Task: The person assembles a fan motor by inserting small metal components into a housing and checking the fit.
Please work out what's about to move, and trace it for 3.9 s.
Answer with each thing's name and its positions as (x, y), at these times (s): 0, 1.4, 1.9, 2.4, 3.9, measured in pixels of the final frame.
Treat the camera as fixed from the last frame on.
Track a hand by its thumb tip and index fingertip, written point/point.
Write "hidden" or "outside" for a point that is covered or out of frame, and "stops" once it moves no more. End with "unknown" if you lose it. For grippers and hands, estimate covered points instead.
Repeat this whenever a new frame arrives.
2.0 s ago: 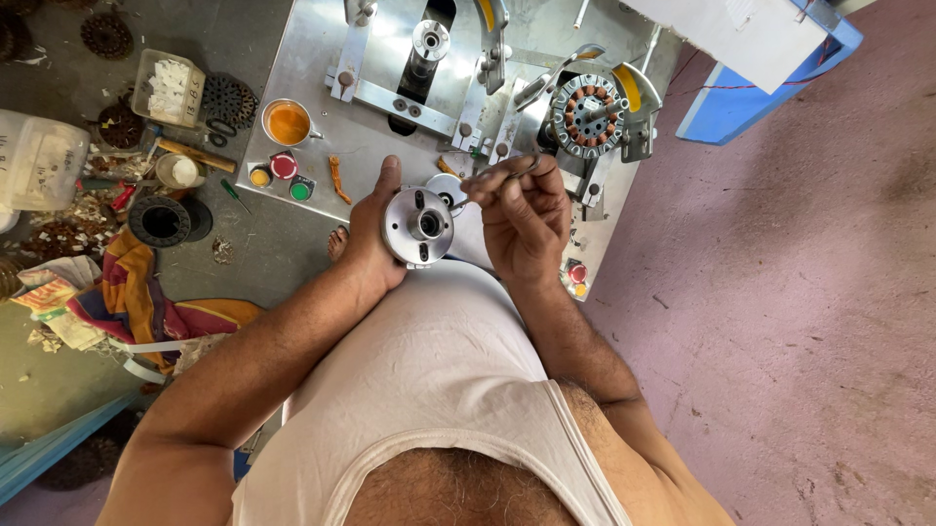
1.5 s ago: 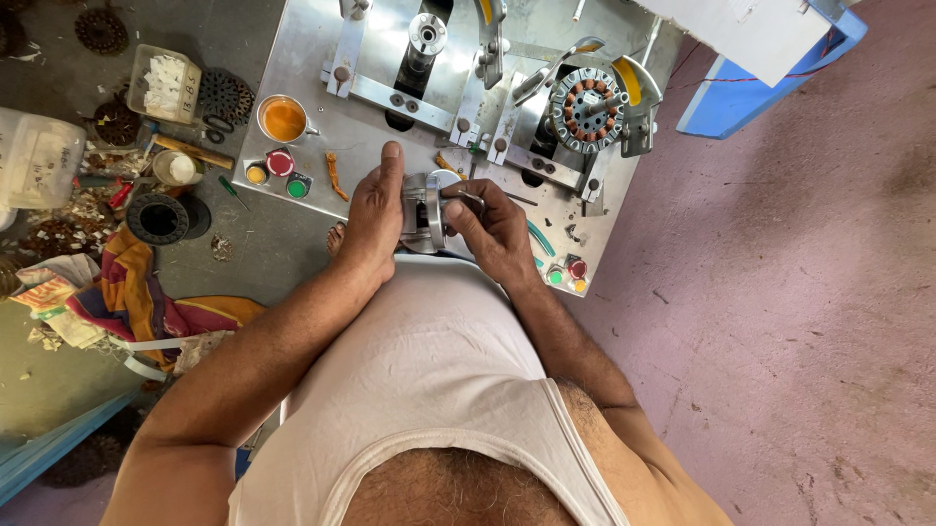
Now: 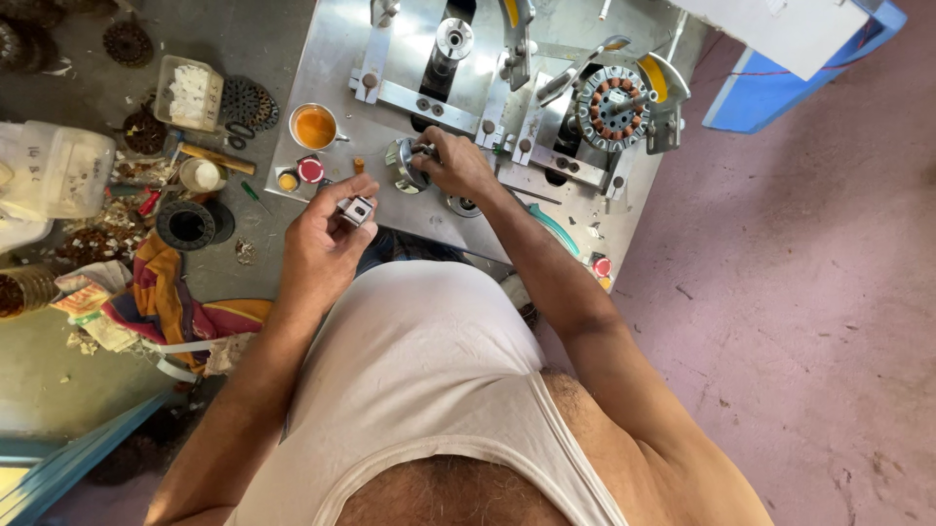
small metal guide block: (354, 212) (363, 179) (491, 158) (550, 136) (462, 122)
small slotted metal plate: (358, 210) (352, 180) (483, 156) (546, 132) (463, 122)
left hand: (374, 223)/(367, 182) (374, 194)/(355, 156) (497, 173)/(485, 145) (555, 149)/(549, 120) (475, 134)/(464, 106)
right hand: (415, 161)/(420, 145) (492, 227)/(495, 215) (587, 219)/(590, 206) (629, 149)/(636, 129) (625, 24)/(637, 8)

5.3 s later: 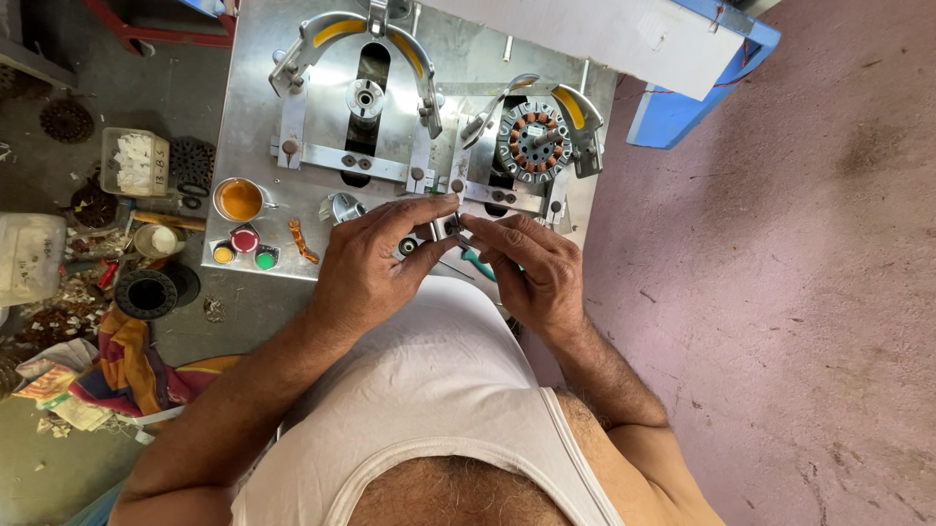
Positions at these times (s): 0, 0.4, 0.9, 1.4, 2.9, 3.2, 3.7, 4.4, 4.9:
small metal guide block: (440, 228) (426, 265) (428, 310) (425, 293) (428, 293) (430, 288) (429, 282) (427, 282) (420, 280)
small dark hex key: (474, 244) (475, 259) (475, 277) (476, 296) (476, 290) (474, 277) (489, 248) (462, 232) (497, 219)
small slotted metal plate: (449, 225) (434, 264) (435, 310) (429, 295) (432, 293) (433, 287) (432, 283) (455, 271) (483, 258)
left hand: (454, 245)/(452, 200) (440, 278)/(434, 242) (441, 329)/(438, 298) (436, 311)/(435, 281) (438, 312)/(416, 276) (439, 304)/(417, 269) (441, 302)/(423, 271) (439, 302)/(412, 254) (432, 299)/(409, 257)
right hand: (487, 239)/(469, 217) (459, 291)/(449, 258) (466, 311)/(454, 295) (466, 279)/(471, 271) (459, 303)/(454, 278) (457, 295)/(454, 273) (502, 246)/(494, 228) (469, 245)/(463, 252) (499, 235)/(493, 243)

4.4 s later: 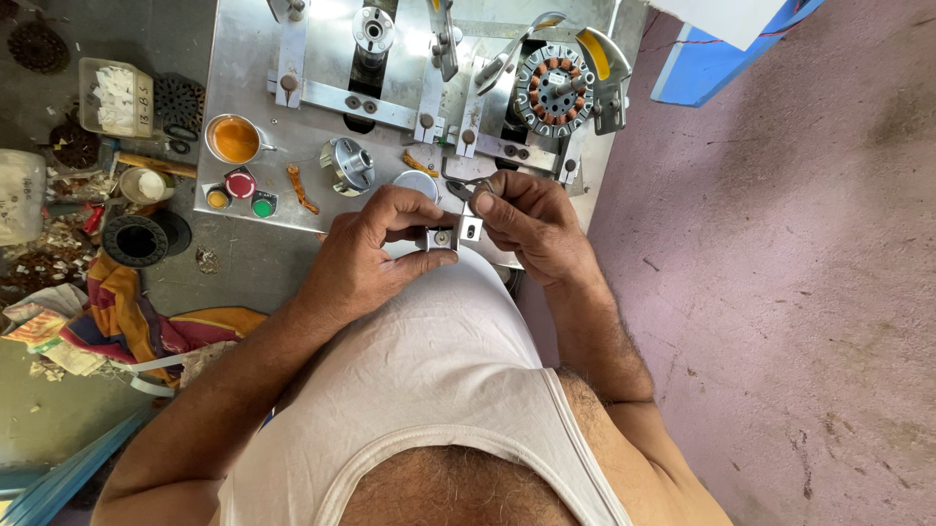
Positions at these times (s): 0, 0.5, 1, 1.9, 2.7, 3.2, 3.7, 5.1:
small metal guide block: (439, 238) (432, 236) (382, 228) (369, 189) (418, 108) (413, 107) (373, 133) (302, 187)
small dark hex key: (480, 186) (518, 173) outside hidden hidden hidden hidden hidden
small slotted metal plate: (469, 228) (500, 215) outside outside hidden hidden hidden hidden
left hand: (451, 261)/(424, 207) (443, 257)/(420, 209) (391, 244)/(384, 215) (376, 199)/(371, 168) (413, 109)/(424, 67) (402, 97)/(406, 62) (364, 118)/(360, 95) (288, 187)/(298, 161)
right hand: (487, 199)/(479, 208) (519, 190)/(511, 199) outside outside unknown

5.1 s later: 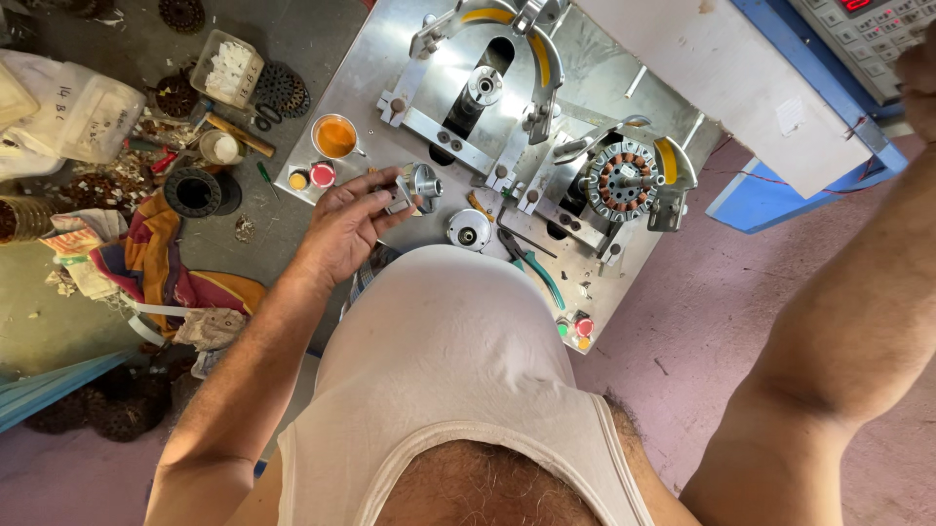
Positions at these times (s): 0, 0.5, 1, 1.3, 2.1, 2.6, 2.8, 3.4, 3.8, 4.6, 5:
small metal guide block: (395, 199) (456, 202) (494, 232) (493, 235) (481, 250) (481, 251) (485, 250) (494, 245) stops
small dark hex key: hidden (747, 96) (539, 198) (534, 203) (529, 254) (530, 249) (538, 245) (540, 244) (556, 231) (544, 240) (544, 241)
small slotted metal plate: hidden (661, 120) (497, 233) (495, 236) (483, 251) (484, 251) (488, 250) (497, 244) hidden hidden hidden
left hand: (385, 194)/(399, 176) (461, 221)/(458, 155) (492, 254)/(497, 185) (489, 258)/(491, 209) (476, 269)/(480, 240) (480, 269)/(482, 239) (482, 265)/(484, 237) (494, 263)/(495, 234) stops
right hand: outside/(897, 30) (689, 92)/(676, 109) (508, 204)/(509, 217) (503, 208)/(502, 218) (543, 258)/(545, 252) (527, 253)/(531, 240) (525, 250)/(536, 240) (511, 256)/(533, 242) (510, 248)/(532, 233) (505, 253)/(518, 243) (510, 248)/(528, 238)

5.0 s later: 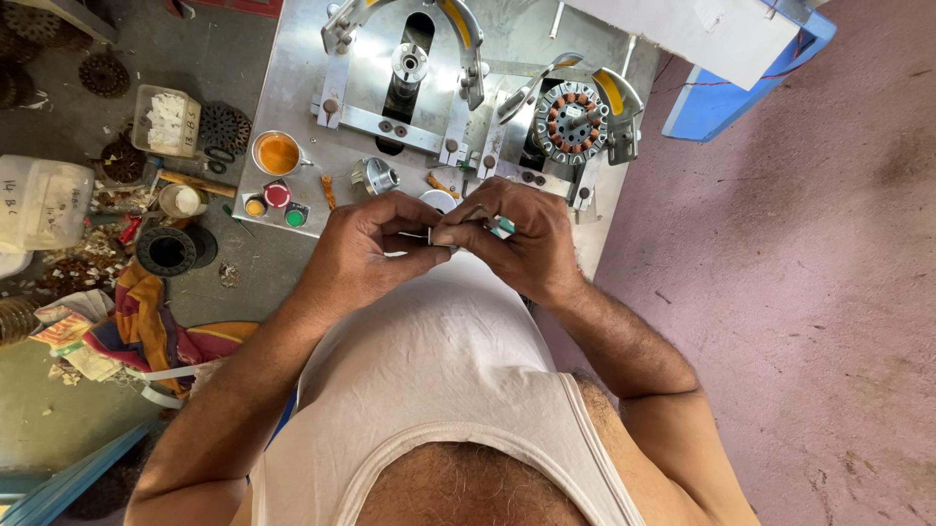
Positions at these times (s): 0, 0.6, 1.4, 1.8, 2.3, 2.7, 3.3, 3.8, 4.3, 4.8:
small metal guide block: (434, 237) (443, 238) (444, 242) (439, 229) (437, 215) (456, 210) (548, 222) (598, 213) (607, 209) (598, 205)
small dark hex key: (480, 221) (472, 232) (470, 236) (467, 233) (461, 226) (476, 223) (550, 239) (600, 228) (637, 221) (626, 214)
small slotted metal plate: hidden (446, 238) (447, 242) (442, 229) (440, 217) (457, 212) (549, 223) (599, 214) (608, 209) (599, 205)
left hand: (442, 256)/(439, 224) (445, 263)/(447, 221) (445, 265)/(450, 230) (444, 251)/(443, 214) (444, 236)/(437, 199) (461, 227)/(454, 192) (546, 236)/(550, 212) (596, 225)/(597, 205) (612, 212)/(603, 195) (602, 188)/(588, 177)
right hand: (447, 237)/(462, 223) (492, 238)/(483, 220) (497, 233)/(480, 221) (488, 242)/(479, 225) (475, 244)/(469, 220) (484, 241)/(485, 222) (555, 250)/(559, 239) (602, 238)/(602, 233) (614, 216)/(608, 212) (605, 211)/(596, 208)

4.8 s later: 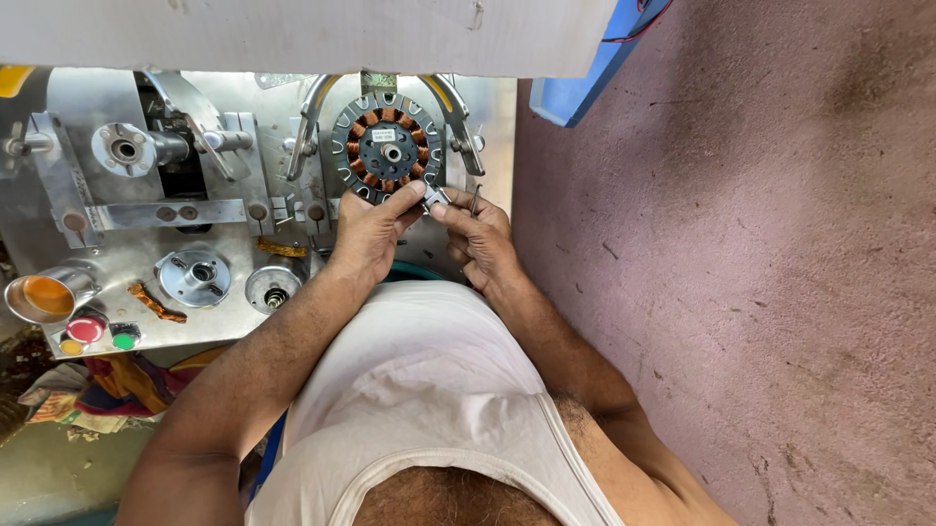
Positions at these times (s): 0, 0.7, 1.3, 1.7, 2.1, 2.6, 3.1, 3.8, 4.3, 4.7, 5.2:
left hand: (418, 188)/(407, 169) (422, 184)/(411, 166) (422, 183)/(408, 163) (401, 174)/(400, 161) (392, 165)/(397, 158) (396, 166)/(399, 158) (395, 169)/(399, 157) (396, 171)/(398, 163) (397, 173)/(402, 164) (398, 172)/(405, 164) (409, 180)/(407, 162)

